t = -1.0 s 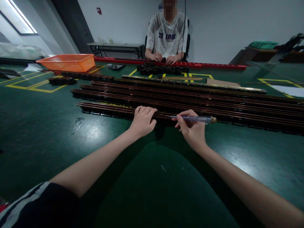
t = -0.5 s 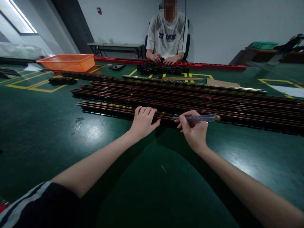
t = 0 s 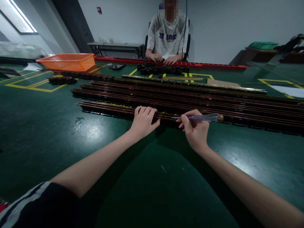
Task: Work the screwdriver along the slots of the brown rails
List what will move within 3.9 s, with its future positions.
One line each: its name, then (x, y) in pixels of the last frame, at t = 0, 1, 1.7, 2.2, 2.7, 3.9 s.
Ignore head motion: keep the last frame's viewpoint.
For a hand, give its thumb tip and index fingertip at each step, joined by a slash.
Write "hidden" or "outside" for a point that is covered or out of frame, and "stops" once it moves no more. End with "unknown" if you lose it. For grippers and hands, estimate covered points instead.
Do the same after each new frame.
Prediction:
long brown rail with copper strips: (136, 115) (132, 113) (130, 113) (130, 113) (129, 113) (126, 113)
left hand: (158, 119)/(156, 112) (151, 118)/(158, 112) (149, 117)/(158, 112) (158, 120)/(158, 112) (160, 119)/(157, 112) (156, 118)/(156, 112)

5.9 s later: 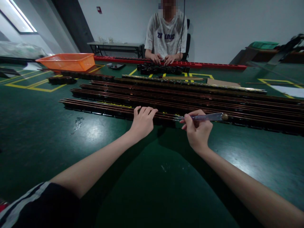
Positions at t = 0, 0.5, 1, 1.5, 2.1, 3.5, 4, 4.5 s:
clear-handled screwdriver: (204, 117) (194, 123) (172, 127) (176, 119) (189, 116) (177, 121) (179, 119) (181, 120)
long brown rail with copper strips: (120, 111) (120, 111) (129, 112) (131, 114) (153, 117) (182, 123) (188, 125) (206, 129)
left hand: (149, 117)/(157, 112) (151, 116)/(157, 111) (158, 118)/(156, 111) (159, 120)/(162, 112) (152, 118)/(157, 110) (158, 120)/(158, 112) stops
right hand: (185, 114)/(186, 120) (184, 113)/(181, 113) (166, 126)/(166, 126) (169, 121)/(172, 117) (186, 124)/(184, 115) (172, 123)/(172, 119) (171, 121)/(175, 118) (180, 125)/(175, 120)

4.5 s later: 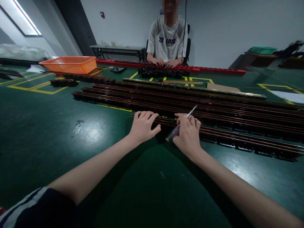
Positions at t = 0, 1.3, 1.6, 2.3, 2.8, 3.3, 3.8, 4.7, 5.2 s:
clear-handled screwdriver: (181, 125) (180, 124) (181, 125) (195, 111) (180, 93) (171, 102) (167, 104) (171, 103) (170, 103)
long brown rail with copper strips: (206, 134) (218, 138) (222, 138) (222, 137) (213, 133) (213, 133) (215, 135) stops
left hand: (159, 124)/(158, 115) (160, 125)/(157, 114) (161, 125)/(156, 114) (158, 127)/(155, 115) (155, 125)/(151, 113) stops
right hand: (179, 130)/(175, 125) (168, 125)/(177, 123) (173, 127)/(177, 123) (184, 109)/(187, 105) (165, 89)/(164, 103) (157, 106)/(161, 107) (158, 104)/(159, 108) (162, 104)/(163, 108) (162, 103)/(162, 108)

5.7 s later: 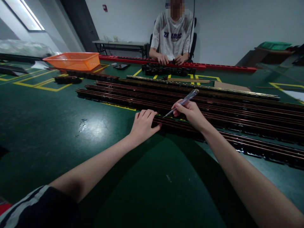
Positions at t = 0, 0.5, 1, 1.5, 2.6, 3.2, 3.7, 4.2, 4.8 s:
clear-handled screwdriver: (182, 103) (186, 103) (187, 103) (184, 104) (192, 103) (193, 104) (193, 104) (188, 105) (188, 105)
long brown rail with copper strips: (223, 139) (222, 139) (221, 139) (218, 138) (217, 138) (217, 138) (217, 138) (211, 136) (201, 133)
left hand: (159, 123)/(157, 115) (157, 122)/(158, 116) (155, 122)/(160, 116) (153, 121)/(158, 116) (149, 120)/(155, 115) (149, 120)/(156, 114) (159, 124)/(161, 116) (155, 122)/(156, 115) (149, 121)/(156, 115)
right hand: (172, 104)/(173, 109) (176, 105)/(176, 110) (179, 105)/(179, 109) (175, 106)/(175, 110) (184, 106)/(183, 110) (186, 106)/(185, 110) (185, 106)/(184, 110) (180, 108)/(178, 111) (180, 108)/(178, 111)

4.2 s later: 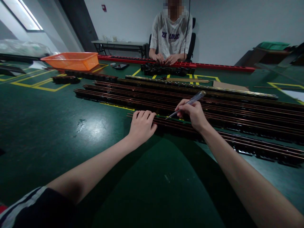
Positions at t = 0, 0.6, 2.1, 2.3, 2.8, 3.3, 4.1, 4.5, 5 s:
long brown rail with copper strips: (209, 136) (199, 133) (199, 133) (198, 133) (187, 130) (184, 129) (184, 129) (184, 129) (175, 127)
left hand: (154, 122)/(155, 115) (148, 121)/(155, 115) (160, 125)/(158, 116) (158, 123)/(157, 116) (150, 121)/(156, 115) (148, 121)/(156, 115) (155, 125)/(159, 117) (160, 125)/(158, 117) (151, 121)/(157, 115)
right hand: (179, 107)/(177, 111) (179, 108)/(177, 111) (184, 106)/(183, 110) (184, 107)/(182, 110) (176, 108)/(174, 111) (185, 107)/(183, 110) (185, 106)/(184, 110) (185, 106)/(184, 110) (176, 109)/(174, 111)

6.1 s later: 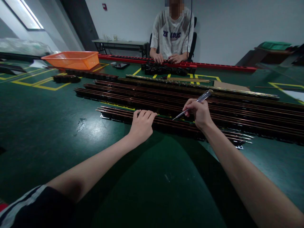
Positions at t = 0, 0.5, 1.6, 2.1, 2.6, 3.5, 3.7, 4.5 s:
long brown rail with copper strips: (167, 125) (170, 125) (157, 122) (157, 122) (156, 122) (151, 121) (150, 120) (147, 120)
left hand: (148, 121)/(156, 115) (154, 123)/(160, 116) (150, 121)/(156, 115) (149, 121)/(156, 115) (150, 122)/(160, 116) (155, 122)/(157, 115) (153, 121)/(157, 116) (152, 121)/(156, 115)
right hand: (188, 106)/(185, 110) (187, 106)/(185, 110) (186, 107)/(183, 110) (189, 107)/(187, 110) (188, 106)/(186, 110) (183, 107)/(182, 111) (180, 108)/(178, 110) (190, 106)/(187, 110)

